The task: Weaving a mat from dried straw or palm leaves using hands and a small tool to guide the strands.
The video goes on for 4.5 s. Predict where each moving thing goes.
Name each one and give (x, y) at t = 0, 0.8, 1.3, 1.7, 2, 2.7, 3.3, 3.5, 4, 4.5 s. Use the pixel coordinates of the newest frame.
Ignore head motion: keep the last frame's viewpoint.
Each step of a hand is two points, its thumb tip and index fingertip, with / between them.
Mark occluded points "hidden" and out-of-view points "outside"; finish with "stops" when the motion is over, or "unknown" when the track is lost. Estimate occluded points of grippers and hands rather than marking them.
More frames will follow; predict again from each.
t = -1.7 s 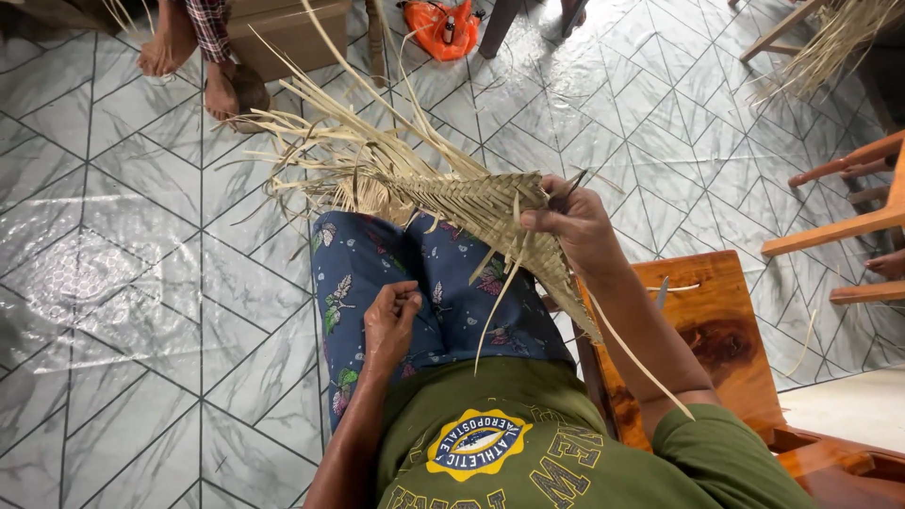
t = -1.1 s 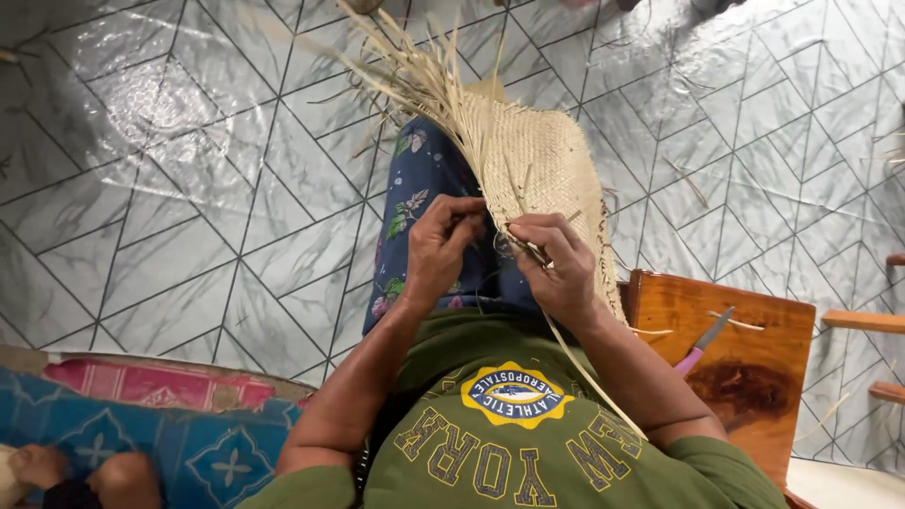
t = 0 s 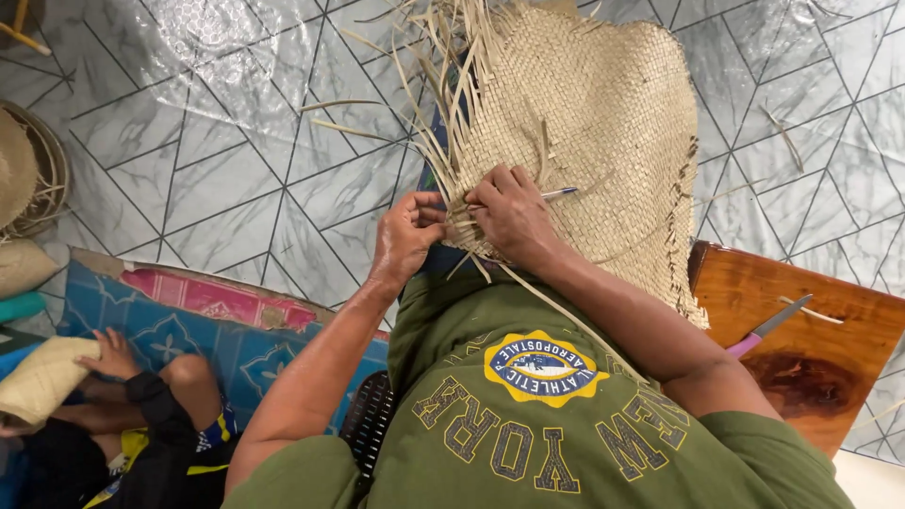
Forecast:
woven straw mat: (587, 148) (586, 141) (595, 144) (586, 158) (577, 168) (572, 175) (588, 169) (589, 167) (593, 165) (583, 165)
knife with purple handle: (761, 331) (761, 331) (761, 331) (761, 331) (776, 331) (659, 252) (508, 239) (510, 241) (513, 243) (754, 263)
thin blue-tipped weaving tool: (547, 195) (538, 163) (581, 178) (589, 202) (594, 221) (608, 267) hidden hidden hidden (687, 253)
left hand: (456, 224)/(441, 204) (453, 222)/(449, 213) (462, 204)/(448, 201) (456, 208)/(446, 219) (462, 220)/(460, 208) (473, 197)/(471, 197) (483, 184)/(487, 189) (491, 189)/(490, 195) (497, 191)/(495, 198) (449, 192)/(447, 186)
right hand: (474, 205)/(472, 200) (461, 197)/(460, 200) (498, 181)/(495, 168) (778, 302)/(805, 313) (747, 349)/(772, 363) (660, 209)/(671, 191) (499, 183)/(492, 201) (502, 180)/(494, 202) (513, 177)/(500, 205) (838, 213)/(799, 222)

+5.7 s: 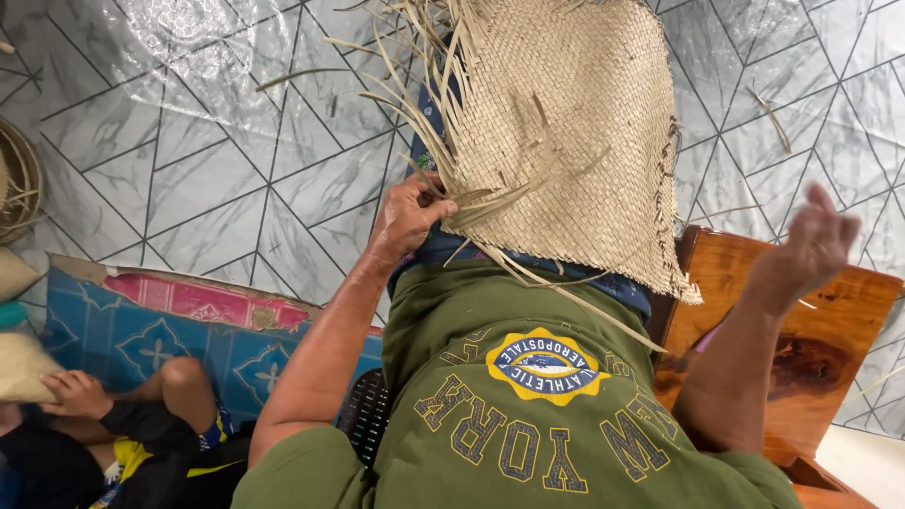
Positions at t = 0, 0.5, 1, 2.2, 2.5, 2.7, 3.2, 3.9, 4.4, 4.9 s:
woven straw mat: (563, 134) (561, 128) (558, 124) (579, 128) (585, 127) (585, 128) (595, 127) stops
thin blue-tipped weaving tool: hidden (567, 158) (545, 133) (542, 144) (547, 143) (548, 146) (548, 145) (552, 150) stops
left hand: (450, 209)/(448, 202) (452, 201)/(445, 186) (455, 204)/(445, 190) (453, 198)/(443, 181) (448, 192)/(437, 191) (449, 191)/(441, 194) (459, 200)/(450, 188) (456, 190)/(446, 199) (446, 197)/(437, 204) (449, 200)/(440, 205)
right hand: (808, 208)/(811, 186) (481, 180)/(480, 182) (474, 164)/(472, 177) (472, 179)/(473, 177) (475, 178)/(476, 176) (476, 179)/(477, 177) (476, 171)/(476, 170) stops

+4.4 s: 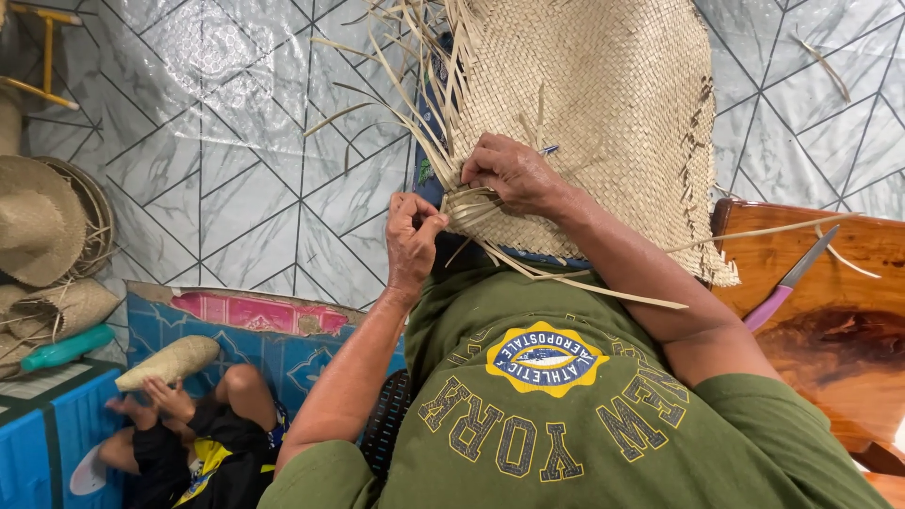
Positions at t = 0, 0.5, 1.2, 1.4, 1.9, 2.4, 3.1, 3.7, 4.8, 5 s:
thin blue-tipped weaving tool: (544, 151) (545, 152) (544, 151) (545, 151) (542, 152) (551, 158) (593, 179) (590, 178) (556, 164) (553, 165)
left hand: (443, 213)/(436, 221) (447, 215)/(439, 221) (446, 212)/(441, 218) (446, 210)/(439, 215) (461, 206)/(437, 200) (453, 207)/(439, 203) (452, 211)/(439, 204) (449, 202)/(441, 204) (432, 196)/(442, 192) (457, 198)/(444, 199)
right hand: (469, 184)/(471, 181) (469, 183)/(470, 181) (469, 185)/(471, 182) (468, 185)/(470, 181) (479, 190)/(473, 184) (478, 191)/(481, 193) (518, 180)/(520, 189) (518, 181)/(513, 182) (472, 184)/(476, 179) (470, 184)/(475, 182)

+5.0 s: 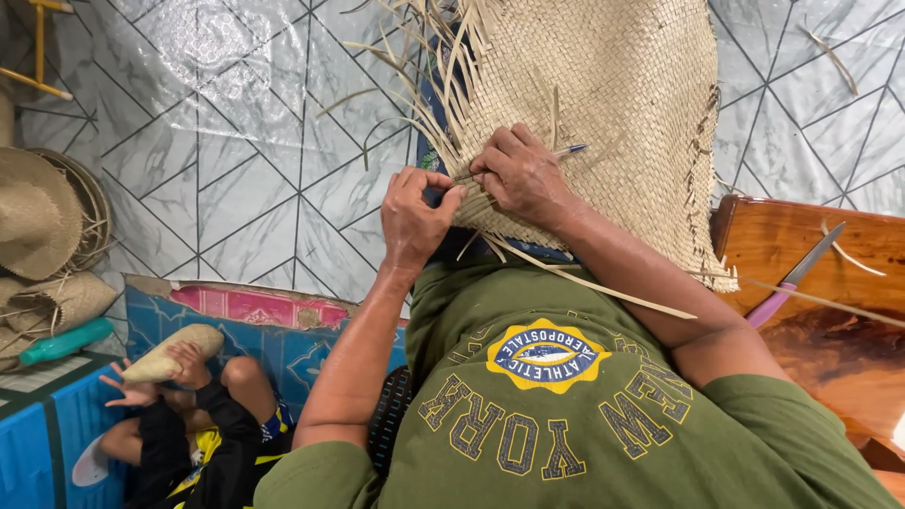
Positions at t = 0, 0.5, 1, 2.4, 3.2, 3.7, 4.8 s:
thin blue-tipped weaving tool: (561, 154) (552, 148) (569, 143) (567, 153) (561, 142) (563, 125) (543, 134)
left hand: (462, 188)/(449, 188) (445, 194)/(445, 186) (438, 195)/(439, 197) (442, 194)/(439, 186) (420, 195)/(402, 180) (456, 200)/(430, 175) (437, 184)/(414, 176)
right hand: (475, 173)/(480, 171) (471, 177)/(475, 172) (471, 174)/(475, 146) (479, 181)/(497, 172) (485, 177)/(492, 172) (485, 169)/(494, 163) (467, 178)/(475, 169)

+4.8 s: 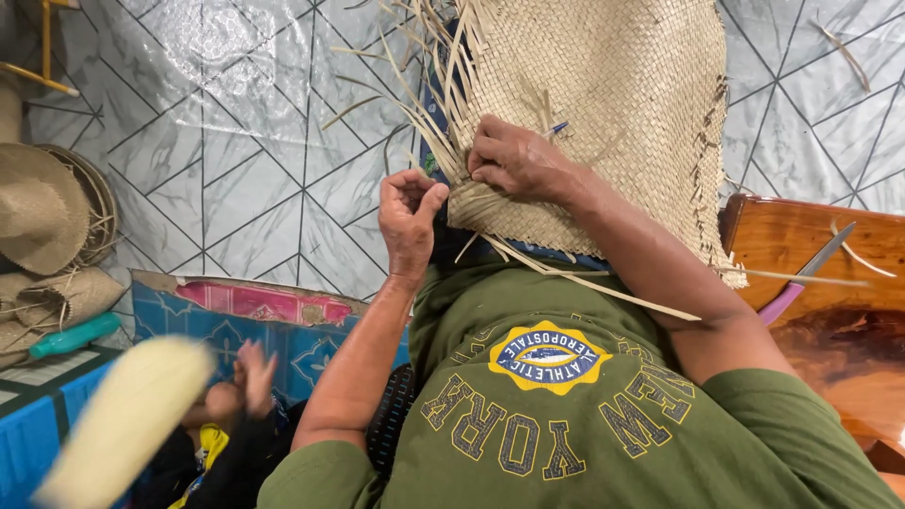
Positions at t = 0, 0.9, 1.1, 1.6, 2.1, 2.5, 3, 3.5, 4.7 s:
left hand: (443, 184)/(421, 177) (426, 174)/(415, 177) (462, 194)/(436, 190) (458, 199)/(442, 197) (452, 199)/(441, 199) (446, 194)/(445, 192) (444, 194)/(448, 190) (448, 188)/(450, 185) (461, 188)/(446, 183)

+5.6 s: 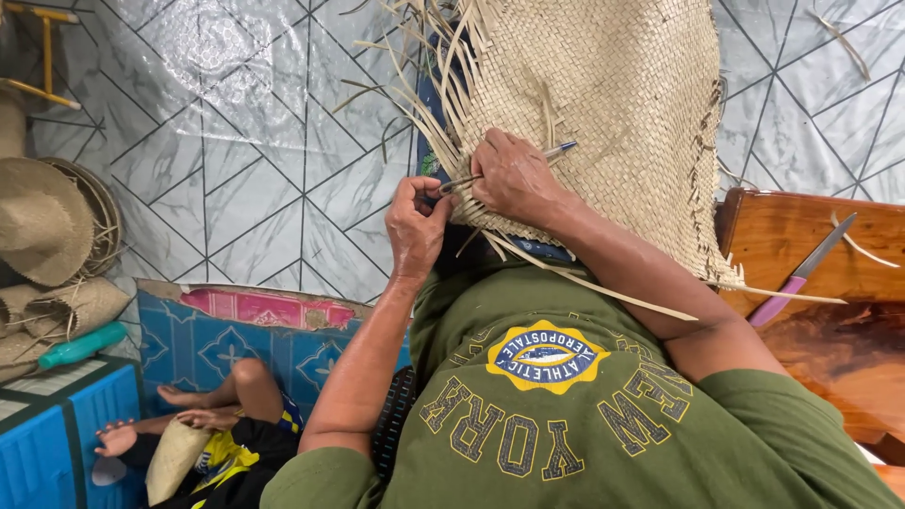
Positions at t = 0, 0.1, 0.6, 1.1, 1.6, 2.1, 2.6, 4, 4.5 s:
thin blue-tipped weaving tool: (544, 156) (546, 157) (548, 155) (552, 153) (561, 153) stops
left hand: (459, 197)/(438, 187) (457, 195)/(439, 187) (452, 183)/(442, 184) (450, 173)/(451, 186) (456, 184)/(454, 180) (447, 175)/(447, 188) (453, 179)/(450, 186) (462, 187)/(452, 182) (460, 184)/(455, 184)

